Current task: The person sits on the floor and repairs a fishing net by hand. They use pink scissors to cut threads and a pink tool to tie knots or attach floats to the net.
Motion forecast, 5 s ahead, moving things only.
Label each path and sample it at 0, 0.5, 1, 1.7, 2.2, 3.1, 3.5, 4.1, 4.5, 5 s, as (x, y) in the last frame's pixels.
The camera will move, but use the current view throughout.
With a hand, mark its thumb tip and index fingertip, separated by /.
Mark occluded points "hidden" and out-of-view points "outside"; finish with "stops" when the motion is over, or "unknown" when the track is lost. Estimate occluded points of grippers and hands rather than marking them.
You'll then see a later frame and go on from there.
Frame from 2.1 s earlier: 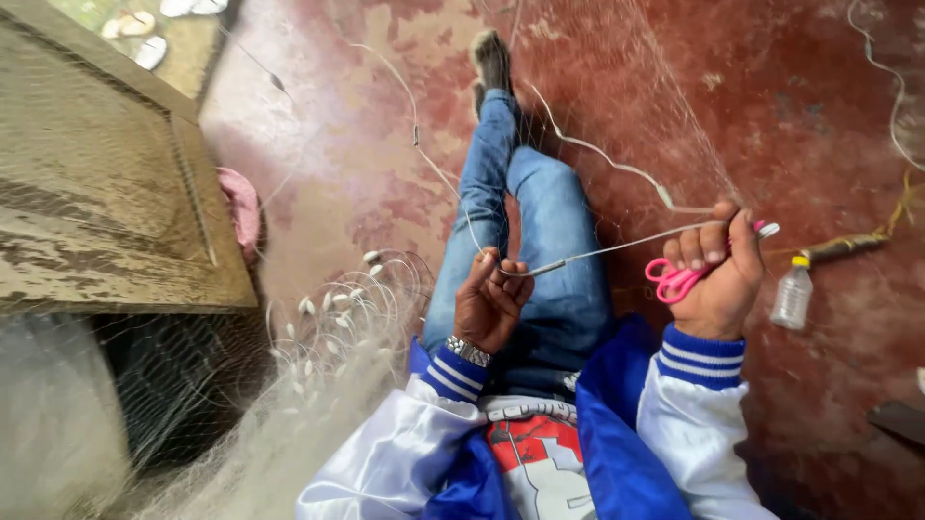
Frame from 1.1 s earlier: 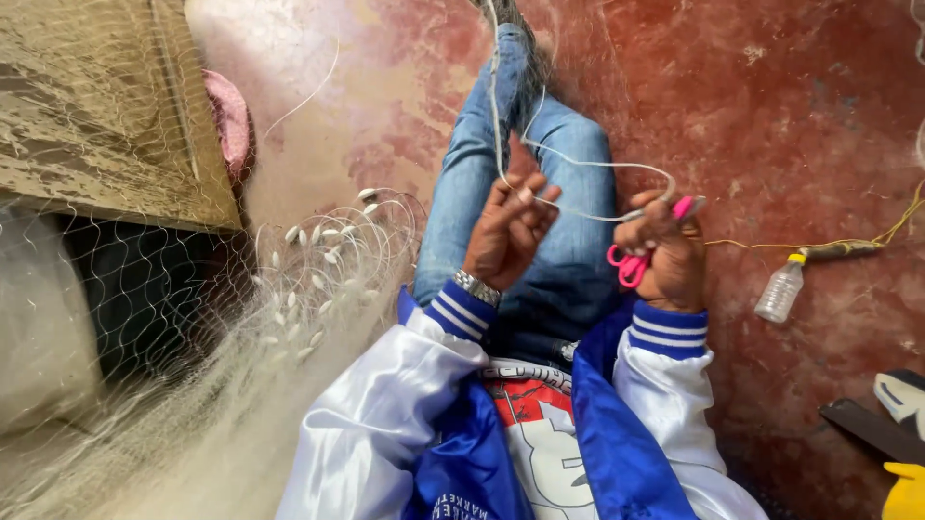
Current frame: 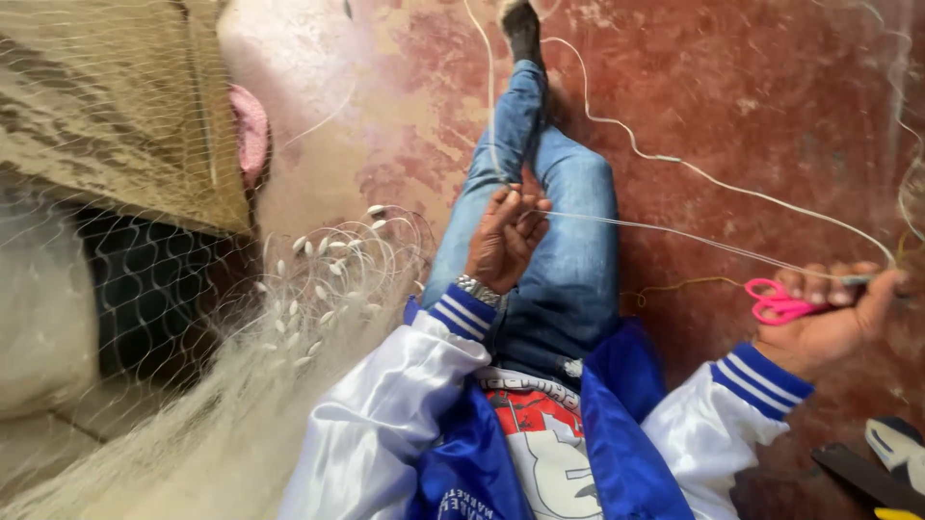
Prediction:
pink scissors: (792, 303) (809, 316) (822, 308) (810, 301) (818, 298) (672, 294) (709, 312) (808, 313) (818, 310) (817, 310)
fishing net with white weighted line: (665, 231) (665, 255) (680, 242) (660, 241) (669, 233) (672, 232) (675, 221) (702, 173) (679, 182) (670, 194)
left hand: (511, 197)/(514, 188) (526, 205)/(524, 199) (503, 217)/(506, 210) (491, 220)/(494, 221) (501, 216)/(505, 216) (660, 257)/(652, 255) (582, 109)/(591, 89) (465, 46)/(488, 26) (451, 104)/(468, 80) (441, 130)/(448, 91)
right hand: (904, 281)/(873, 271) outside/(896, 303) outside/(906, 288) (922, 264)/(885, 279) outside/(891, 283) (720, 230)/(683, 215) (782, 270)/(768, 246) outside outside outside

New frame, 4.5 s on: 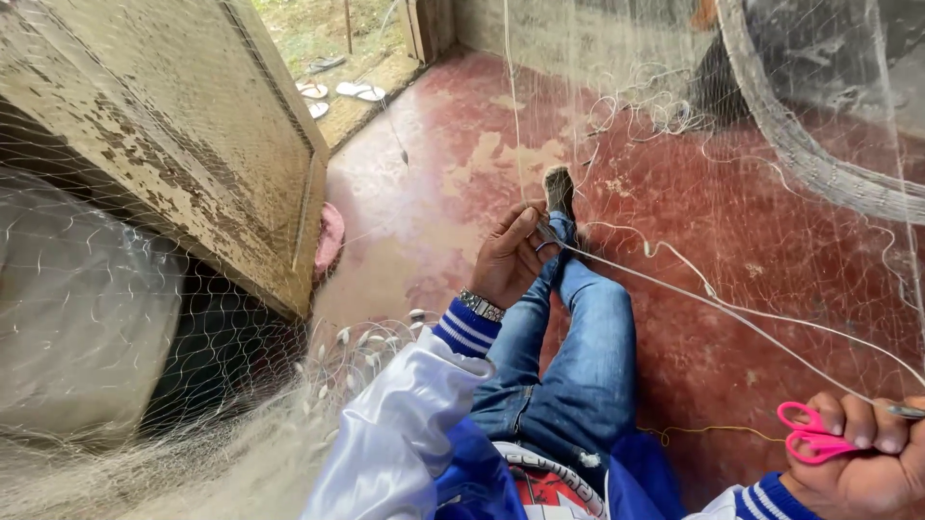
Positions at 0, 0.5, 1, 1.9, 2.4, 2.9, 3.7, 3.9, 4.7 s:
pink scissors: (827, 438) (826, 437) (815, 437) (805, 426) (783, 412) (800, 423) (835, 440) (814, 423) (640, 384)
fishing net with white weighted line: (694, 298) (687, 306) (693, 305) (680, 300) (672, 305) (683, 304) (728, 298) (714, 290) (623, 330)
left hand: (527, 216)/(542, 203) (518, 231)/(527, 207) (523, 231)/(526, 205) (504, 223)/(519, 212) (500, 217)/(509, 213) (520, 223)/(531, 202) (569, 187)/(583, 177) (551, 183)/(571, 172) (565, 244)/(584, 229)
right hand: outside/(922, 417) outside/(919, 413) outside/(907, 406) (915, 406)/(894, 391) (867, 380)/(857, 369) (889, 395)/(878, 385) outside (909, 394)/(902, 382) (671, 333)/(649, 336)

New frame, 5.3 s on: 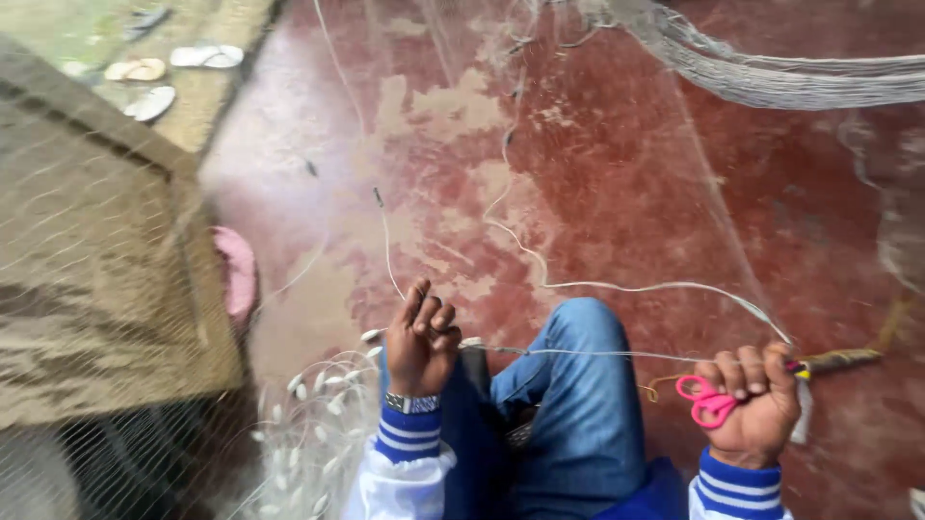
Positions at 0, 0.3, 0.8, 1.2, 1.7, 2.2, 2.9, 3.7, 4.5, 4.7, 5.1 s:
pink scissors: (718, 399) (720, 410) (713, 388) (579, 409) (576, 413) (626, 392) (610, 404) (612, 407) (556, 400) (547, 397) (581, 401)
fishing net with white weighted line: (578, 352) (584, 322) (581, 305) (541, 298) (544, 329) (556, 335) (531, 320) (520, 308) (431, 347) (432, 352) (439, 343)
left hand: (411, 291)/(421, 282) (444, 241)/(449, 236) (437, 241)/(441, 237) (484, 245)/(509, 253) (514, 275)/(531, 264) (484, 282)/(505, 270) (442, 280)/(448, 278) (455, 274)/(462, 266) (400, 320)/(414, 310) (403, 326)/(417, 316) (428, 321)/(441, 318)
right hand: (772, 359)/(776, 366) (785, 379)/(794, 380) (778, 353)/(786, 357) (614, 366)/(616, 353) (610, 366)/(607, 354) (666, 337)/(659, 325) (641, 347)/(632, 341) (635, 349)/(626, 344) (544, 408)/(539, 387) (541, 413)/(528, 390) (568, 373)/(543, 360)

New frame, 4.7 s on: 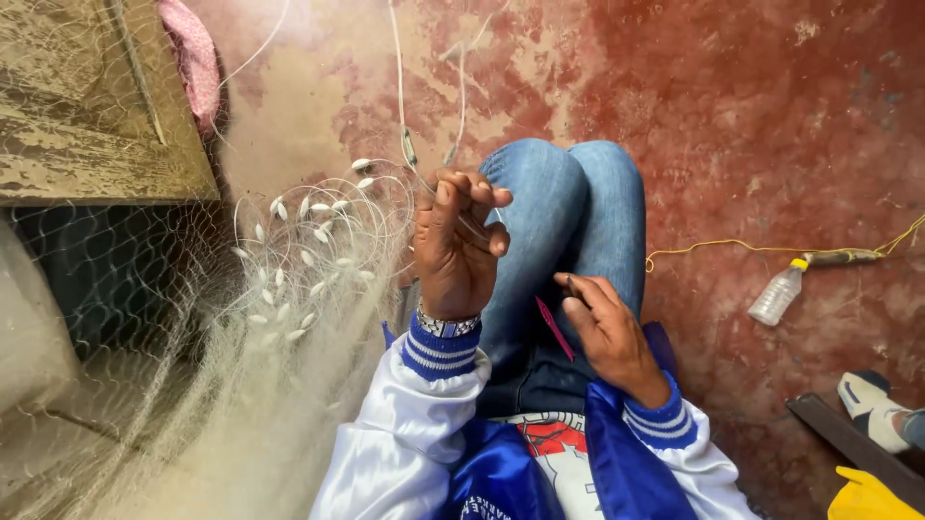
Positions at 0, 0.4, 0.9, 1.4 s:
pink scissors: (574, 289) (624, 307) (622, 251) (608, 241)
fishing net with white weighted line: (470, 227) (481, 217) (452, 205) (454, 206)
left hand: (438, 187)/(458, 178) (471, 188)/(488, 187) (473, 213)/(490, 216) (487, 228)/(503, 230)
right hand: (564, 304)/(553, 278) (619, 276)/(588, 254) (579, 244)/(576, 225) (568, 239)/(564, 210)

